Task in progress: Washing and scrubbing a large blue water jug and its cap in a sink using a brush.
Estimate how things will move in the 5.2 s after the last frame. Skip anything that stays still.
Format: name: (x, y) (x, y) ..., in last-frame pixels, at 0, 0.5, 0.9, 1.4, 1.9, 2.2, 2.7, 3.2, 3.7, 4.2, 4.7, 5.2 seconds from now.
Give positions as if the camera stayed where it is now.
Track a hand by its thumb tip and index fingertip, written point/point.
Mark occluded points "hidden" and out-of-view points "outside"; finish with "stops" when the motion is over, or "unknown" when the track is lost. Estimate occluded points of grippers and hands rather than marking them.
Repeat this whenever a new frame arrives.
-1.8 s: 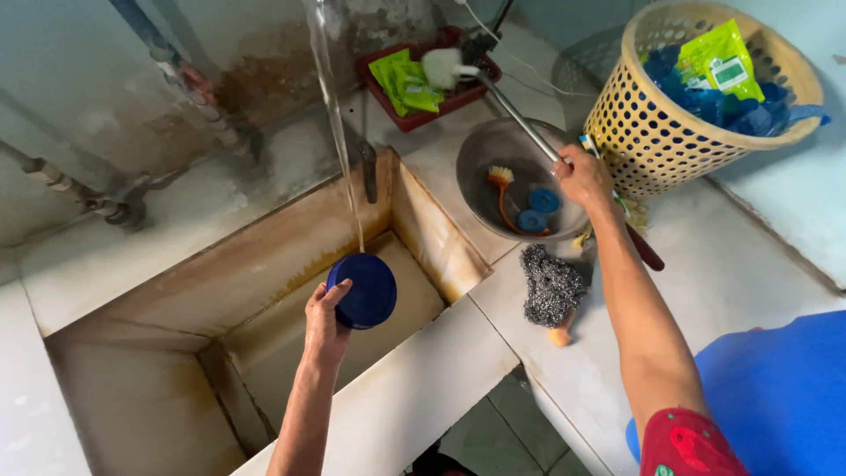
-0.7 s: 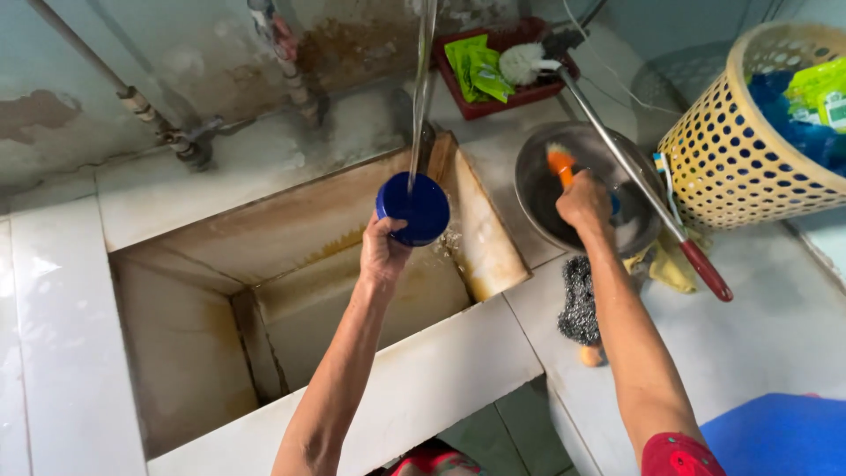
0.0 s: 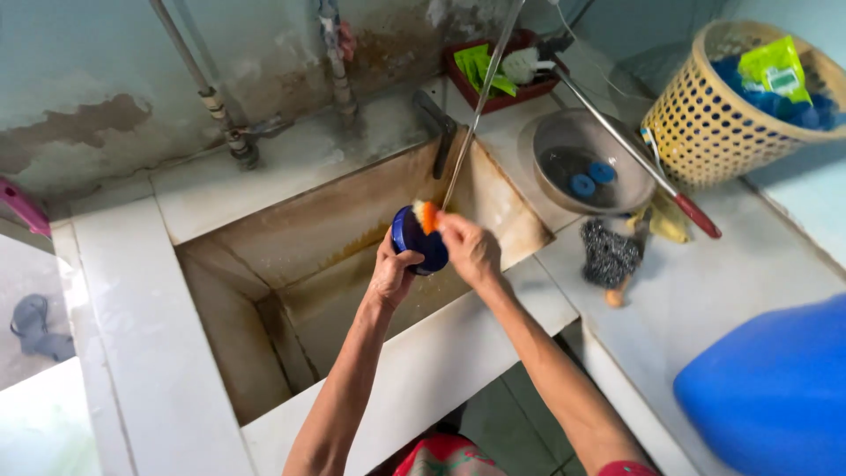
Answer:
dark blue round cap: (419, 239) (411, 252) (421, 243) (418, 261) (438, 253) (473, 285) (491, 288) (496, 289) (498, 285) (497, 288) (497, 287) (495, 269)
small orange scrub brush: (440, 225) (434, 252) (457, 270) (490, 258) (538, 262) (522, 265) (549, 314) (535, 321) (513, 320) (512, 315) (507, 306) (554, 288)
left hand: (420, 259)/(413, 218) (410, 275)/(418, 240) (400, 266)/(418, 243) (401, 279)/(416, 253) (434, 262)/(433, 243) (452, 266)/(466, 261) (489, 306)/(475, 255) (509, 327)/(481, 260) (509, 315)/(465, 250) (507, 326)/(463, 253) (509, 325)/(466, 255) (503, 265)/(477, 248)
right hand: (441, 228)/(440, 217) (435, 252)/(434, 240) (452, 265)/(461, 258) (469, 260)/(474, 250) (530, 262)/(534, 252) (517, 279)/(527, 253) (541, 314)/(544, 304) (522, 311)/(520, 303) (506, 315)/(501, 304) (500, 308)/(495, 295) (498, 302)/(494, 293) (550, 281)/(552, 277)

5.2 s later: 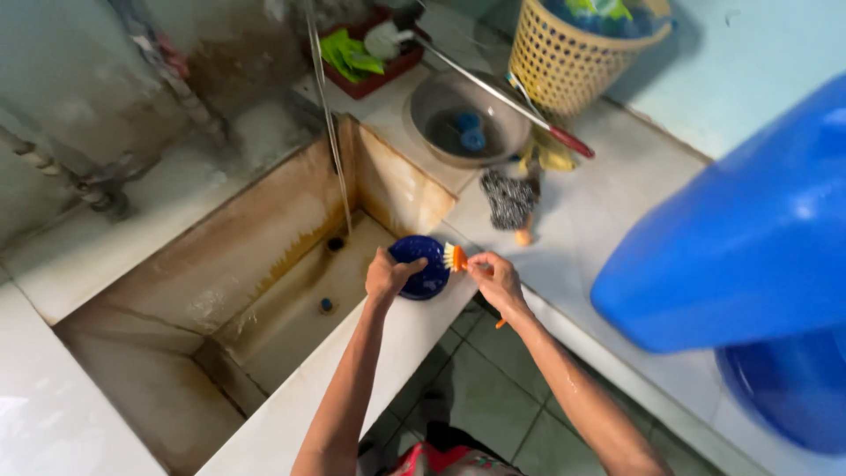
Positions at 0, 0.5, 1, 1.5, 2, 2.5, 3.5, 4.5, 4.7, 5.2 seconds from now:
dark blue round cap: (418, 267) (352, 190) (342, 222) (298, 247) (285, 261) (266, 270) (275, 261) (292, 244) (297, 243) (313, 242)
small orange scrub brush: (475, 272) (428, 214) (386, 209) (308, 252) (273, 254) (272, 246) (343, 222) (339, 222) (338, 226) (341, 257)
left hand: (423, 261)/(397, 251) (343, 171)/(335, 169) (341, 243)/(342, 222) (294, 268)/(292, 257) (291, 282)/(284, 274) (280, 277)/(277, 264) (262, 274)/(245, 267) (272, 247)/(279, 239) (273, 247)/(287, 238) (286, 249)/(309, 240)
right hand: (470, 267)/(472, 262) (422, 211)/(423, 210) (383, 210)/(378, 199) (311, 252)/(307, 245) (268, 257)/(280, 253) (272, 239)/(282, 236) (336, 216)/(341, 217) (329, 217)/(340, 218) (327, 226)/(335, 226) (333, 248)/(340, 248)

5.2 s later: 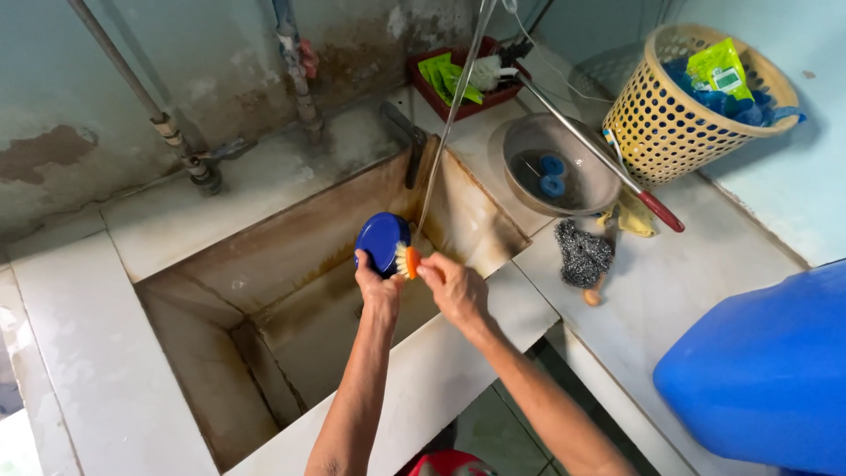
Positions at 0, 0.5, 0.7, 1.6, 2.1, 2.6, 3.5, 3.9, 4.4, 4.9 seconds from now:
dark blue round cap: (382, 245) (394, 244) (400, 247) (410, 247) (404, 252) (412, 246) (420, 247) (407, 245) (405, 239) (404, 251)
small orange scrub brush: (426, 270) (434, 260) (447, 243) (444, 260) (456, 238) (478, 233) (443, 229) (456, 237) (437, 265) (451, 248)
left hand: (357, 248)/(378, 243) (370, 246)/(387, 242) (375, 247)/(391, 244) (379, 240)/(398, 236) (382, 240)/(396, 239) (380, 237)/(404, 229) (417, 260)/(408, 245) (408, 266)/(406, 249) (398, 267)/(402, 252) (410, 267)/(408, 250)
right hand: (421, 260)/(425, 260) (431, 255)/(434, 253) (441, 246)/(445, 240) (443, 261)/(447, 252) (452, 242)/(454, 240) (463, 221)/(473, 211) (444, 255)/(433, 221) (453, 236)/(452, 233) (436, 262)/(439, 251) (445, 248)/(449, 239)

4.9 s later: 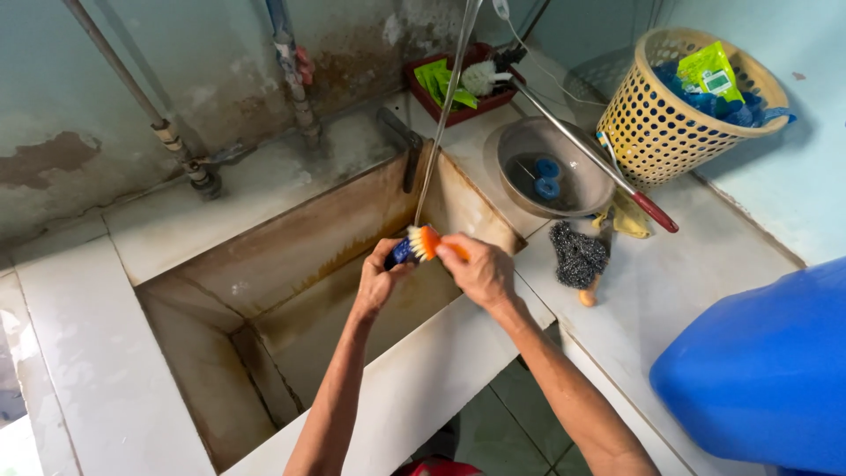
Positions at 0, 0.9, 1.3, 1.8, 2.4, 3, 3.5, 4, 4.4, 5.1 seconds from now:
dark blue round cap: (402, 251) (393, 268) (390, 263) (392, 255) (436, 233) (426, 220) (427, 211) (436, 218) (418, 212) (430, 210)
small orange scrub brush: (447, 247) (434, 261) (435, 255) (441, 241) (468, 202) (478, 196) (479, 180) (457, 218) (446, 229) (464, 215)
left hand: (408, 267)/(405, 250) (410, 270)/(395, 262) (403, 269)/(386, 263) (409, 255)/(398, 247) (442, 239)/(432, 221) (418, 236)/(431, 211) (422, 232)/(422, 216) (401, 203)/(423, 200) (384, 201)/(404, 198) (406, 202)/(425, 203)
right hand: (442, 247)/(445, 238) (432, 253)/(436, 245) (431, 253)/(435, 245) (439, 233)/(441, 231) (466, 206)/(465, 199) (479, 197)/(477, 185) (472, 184)/(471, 176) (453, 212)/(457, 210) (453, 232)/(446, 218) (446, 212)/(447, 218)

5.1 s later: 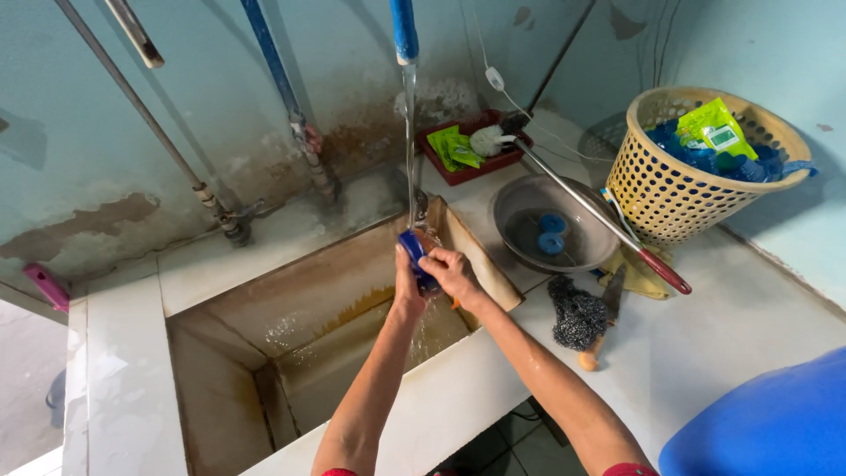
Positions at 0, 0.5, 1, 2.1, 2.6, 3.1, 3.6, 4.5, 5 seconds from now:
left hand: (392, 249)/(415, 251) (364, 245)/(404, 238) (407, 244)/(422, 243) (390, 254)/(423, 251) (398, 251)/(424, 251) (401, 235)/(433, 238) (399, 223)/(425, 222) (392, 249)/(428, 248) (395, 238)/(410, 227)
right hand: (421, 260)/(425, 266) (446, 268)/(446, 259) (447, 255)/(451, 260) (425, 262)/(432, 272) (435, 253)/(445, 271) (437, 240)/(441, 249) (443, 267)/(442, 262) (422, 274)/(420, 267) (442, 271)/(437, 265)

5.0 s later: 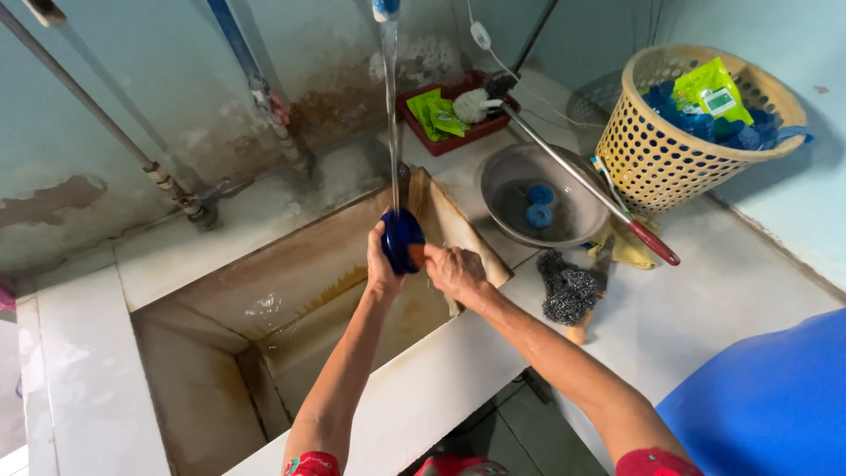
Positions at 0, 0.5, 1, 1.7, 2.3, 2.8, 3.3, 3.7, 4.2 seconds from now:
dark blue round cap: (402, 241) (404, 245) (400, 225) (405, 226) (393, 234) (415, 231) (403, 225) (417, 224) hidden
small orange scrub brush: (432, 259) (422, 259) (592, 258) (584, 231) (572, 240) stops
left hand: (377, 225)/(393, 211) (376, 231)/(403, 230) (370, 207)/(400, 205) (369, 212)/(403, 204) (374, 220)/(406, 214) (405, 210)/(401, 199) (390, 192)/(376, 188) (390, 198)/(410, 197) (381, 204)/(399, 195)
right hand: (429, 257)/(424, 251) (416, 259)/(416, 250) (581, 260)/(587, 252) (583, 221)/(584, 217) (392, 225)/(395, 225) (418, 215)/(403, 214) (425, 195)/(403, 200) (429, 191)/(430, 197) (381, 198)/(374, 189)

